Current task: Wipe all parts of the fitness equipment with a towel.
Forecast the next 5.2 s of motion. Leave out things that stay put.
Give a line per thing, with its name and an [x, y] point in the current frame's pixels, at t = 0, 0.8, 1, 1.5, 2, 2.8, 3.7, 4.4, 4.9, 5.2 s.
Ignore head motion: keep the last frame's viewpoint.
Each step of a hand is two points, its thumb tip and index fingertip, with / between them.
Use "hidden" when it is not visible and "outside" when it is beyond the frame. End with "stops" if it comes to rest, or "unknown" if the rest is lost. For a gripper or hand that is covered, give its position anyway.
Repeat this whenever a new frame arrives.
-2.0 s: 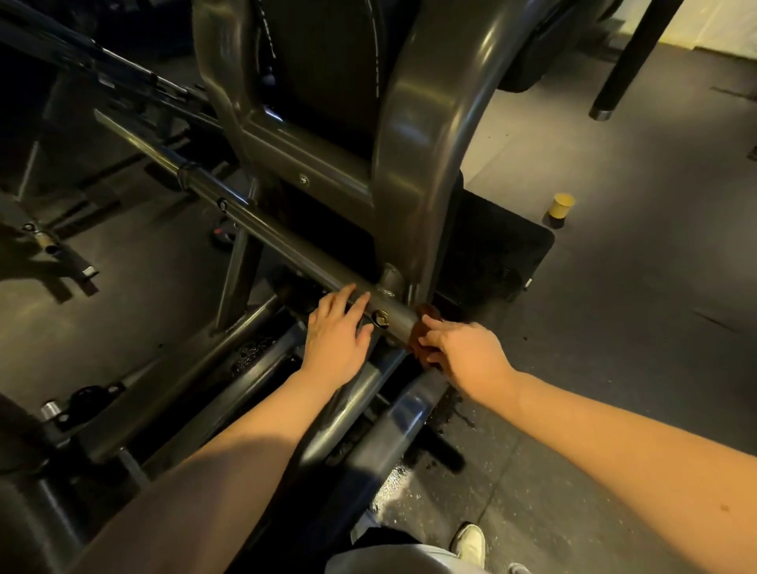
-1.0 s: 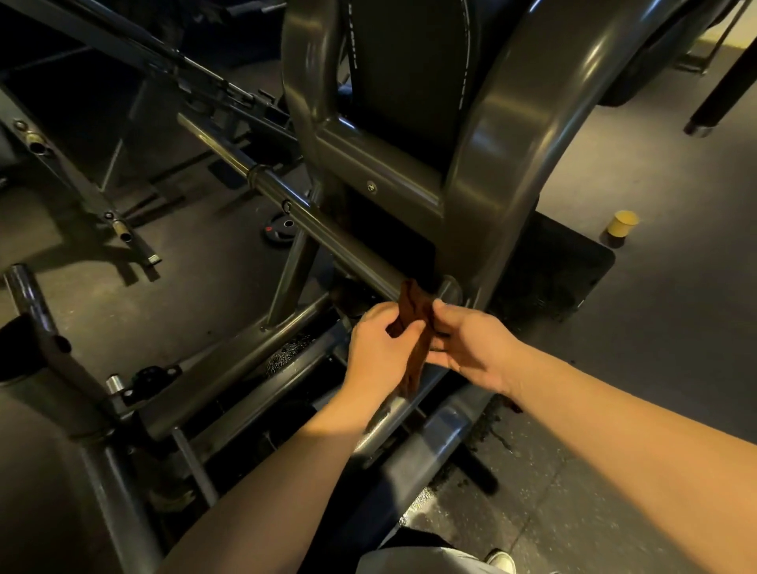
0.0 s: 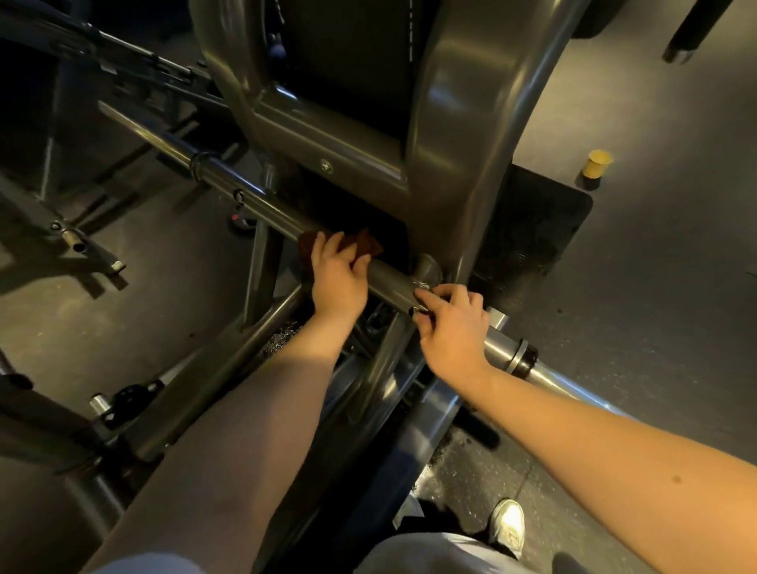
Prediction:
small reddish-brown towel: [338, 247] [308, 216] [338, 237] [287, 201] [389, 269] [385, 331] [350, 141] [311, 98] [286, 85] [282, 106]
left hand: [365, 258]/[363, 247] [319, 226]/[296, 219] [356, 243]/[344, 238] [301, 199]/[291, 200] [410, 284]/[400, 278] [388, 353]/[379, 345] [350, 163]/[343, 150] [325, 112]/[315, 107] [290, 90]/[278, 93] [291, 120]/[283, 125]
right hand: [421, 314]/[421, 289] [423, 303]/[426, 284] [426, 303]/[427, 284] [425, 301]/[424, 284] [462, 305]/[441, 294] [467, 321]/[450, 306] [432, 242]/[509, 176] [415, 239]/[507, 177] [419, 243]/[508, 171] [424, 248]/[507, 174]

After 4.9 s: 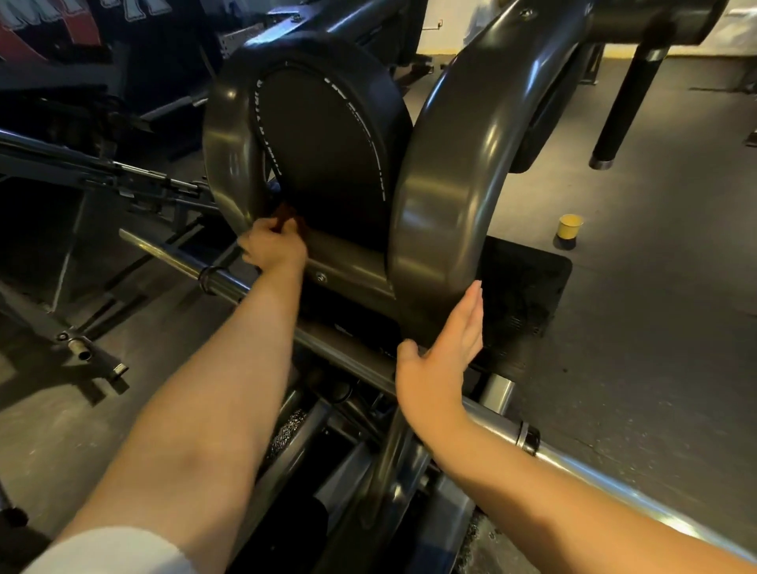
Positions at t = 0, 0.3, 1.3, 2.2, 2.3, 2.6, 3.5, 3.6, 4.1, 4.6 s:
small reddish-brown towel: [285, 218] [282, 235] [523, 435] [585, 467] [570, 461] [707, 540] outside outside outside [680, 527]
left hand: [288, 222]/[278, 224] [290, 245]/[283, 248] [499, 416]/[506, 405] [522, 490]/[506, 438] [533, 490]/[512, 439] [578, 500]/[566, 464] [677, 538]/[657, 506] [672, 535]/[653, 503] [670, 534]/[651, 503] [559, 475]/[544, 449]
right hand: [410, 346]/[477, 281] [415, 350]/[476, 283] [520, 436]/[508, 429] [591, 487]/[563, 444] [583, 480]/[555, 443] outside/[686, 522] outside outside outside outside/[687, 531]

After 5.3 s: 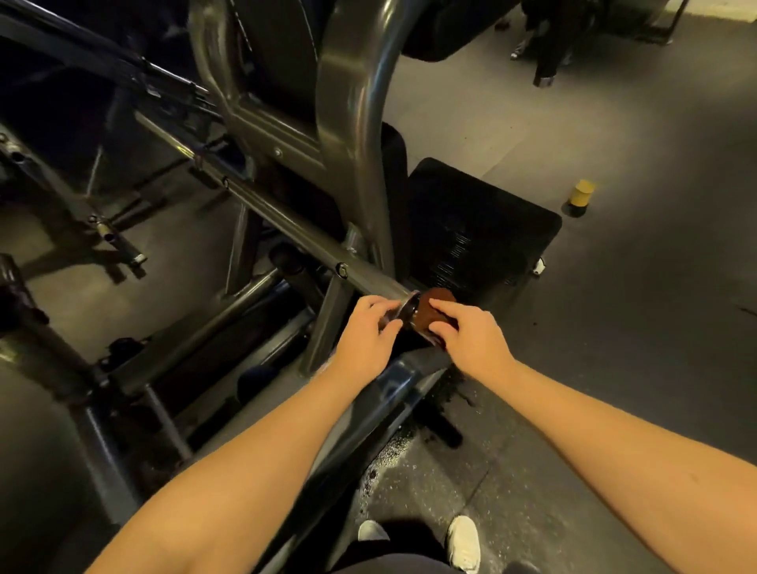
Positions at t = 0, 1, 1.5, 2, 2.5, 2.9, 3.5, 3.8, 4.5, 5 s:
small reddish-brown towel: [433, 310] [320, 398] [305, 334] [309, 316] [290, 374] [293, 387] [317, 347] [350, 334] [342, 354] [346, 345]
left hand: [396, 321]/[395, 304] [310, 395]/[307, 393] [286, 361]/[285, 356] [282, 379]/[283, 373] [276, 415]/[260, 388] [275, 416]/[260, 387] [291, 403]/[278, 379] stops
right hand: [433, 320]/[432, 295] [328, 373]/[331, 384] [302, 328]/[300, 313] [325, 318]/[303, 315] [301, 383]/[289, 372] [303, 401]/[296, 385] [313, 351]/[325, 343] [353, 342]/[356, 321] [346, 358]/[340, 335] [350, 347]/[345, 326]

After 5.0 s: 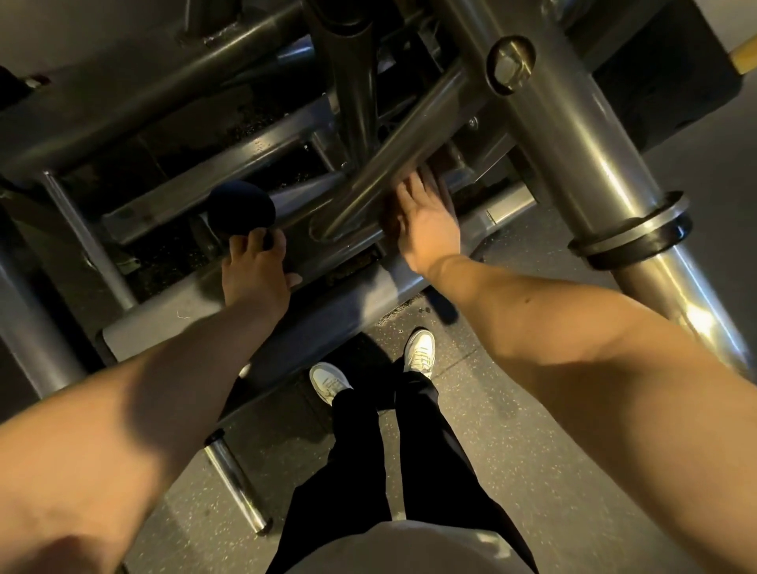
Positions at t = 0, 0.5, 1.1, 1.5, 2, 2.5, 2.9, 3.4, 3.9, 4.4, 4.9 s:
small reddish-brown towel: [396, 211] [397, 218] [333, 247] [292, 246] [274, 248] [264, 237] [254, 271] [259, 264] [204, 318] [199, 324] [190, 326]
left hand: [294, 274]/[276, 230] [294, 275]/[275, 231] [226, 307]/[201, 274] [219, 313]/[179, 276] [216, 313]/[177, 273] [216, 311]/[174, 277] [203, 334]/[156, 328] [189, 348]/[147, 345] [195, 329]/[199, 321] [187, 348]/[178, 358] [160, 335]/[131, 337]
right hand: [403, 217]/[403, 176] [408, 228]/[389, 190] [346, 260]/[340, 225] [300, 279]/[279, 236] [288, 275]/[262, 227] [282, 267]/[255, 229] [257, 300]/[237, 271] [271, 278]/[254, 251] [203, 308]/[187, 293] [212, 311]/[220, 310] [231, 296]/[215, 275]

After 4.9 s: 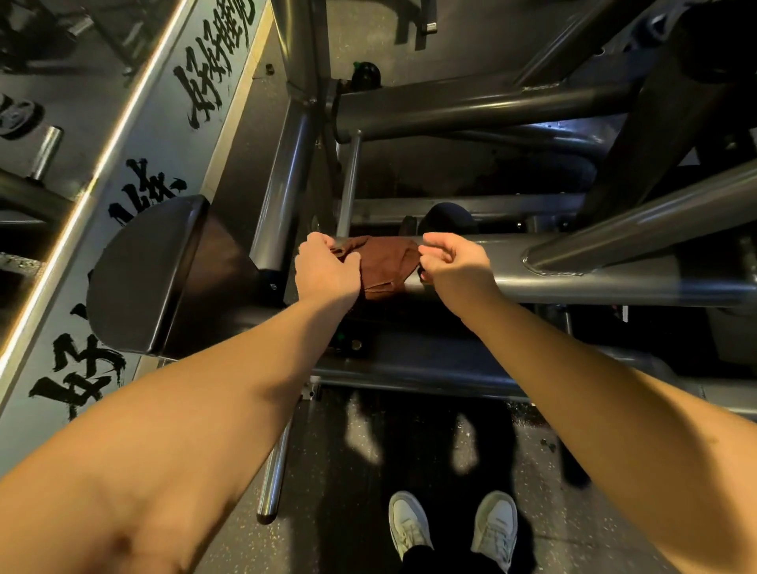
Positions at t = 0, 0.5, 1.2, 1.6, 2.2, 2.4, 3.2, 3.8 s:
small reddish-brown towel: [381, 264] [366, 256] [339, 237] [387, 225] [430, 235] [344, 241] [339, 266] [452, 280]
left hand: [356, 256]/[338, 246] [396, 278]/[388, 263] [354, 248]/[356, 234] [418, 230]/[417, 227] [428, 238]/[430, 236] [357, 259]/[352, 247] [349, 294]/[348, 275] [456, 313]/[460, 294]
right hand: [430, 258]/[426, 237] [460, 288]/[457, 254] [477, 293]/[460, 256] [510, 276]/[516, 249] [519, 270]/[528, 250] [519, 272]/[536, 255] [516, 268]/[529, 247] [484, 290]/[478, 280]

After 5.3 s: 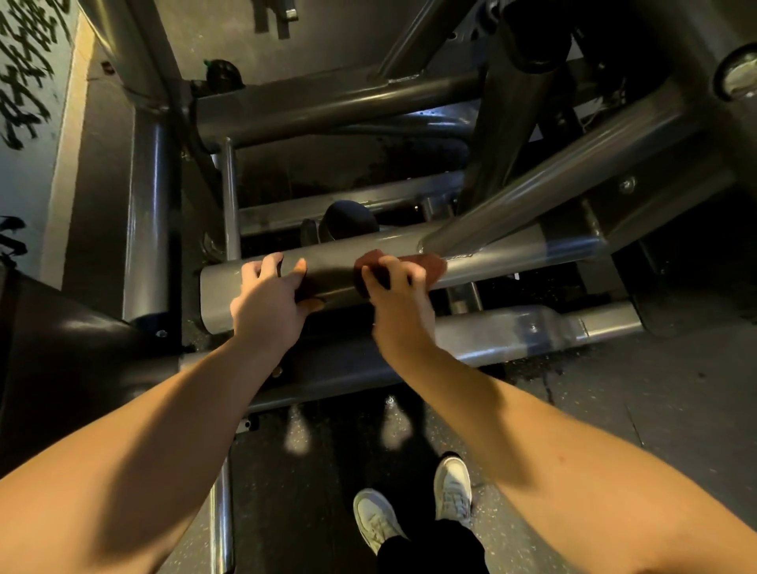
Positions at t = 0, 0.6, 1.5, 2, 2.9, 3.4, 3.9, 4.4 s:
small reddish-brown towel: [400, 267] [462, 276] [335, 385] [316, 496] outside outside [455, 532] [318, 384]
left hand: [313, 298]/[303, 260] [341, 297]/[321, 264] [293, 388]/[305, 376] [305, 468]/[293, 448] outside outside [440, 561]/[411, 529] [323, 411]/[317, 412]
right hand: [381, 300]/[375, 261] [466, 270]/[476, 263] [343, 361]/[339, 357] [317, 482]/[296, 467] [490, 544]/[460, 571] outside [458, 500]/[451, 493] [325, 369]/[312, 357]

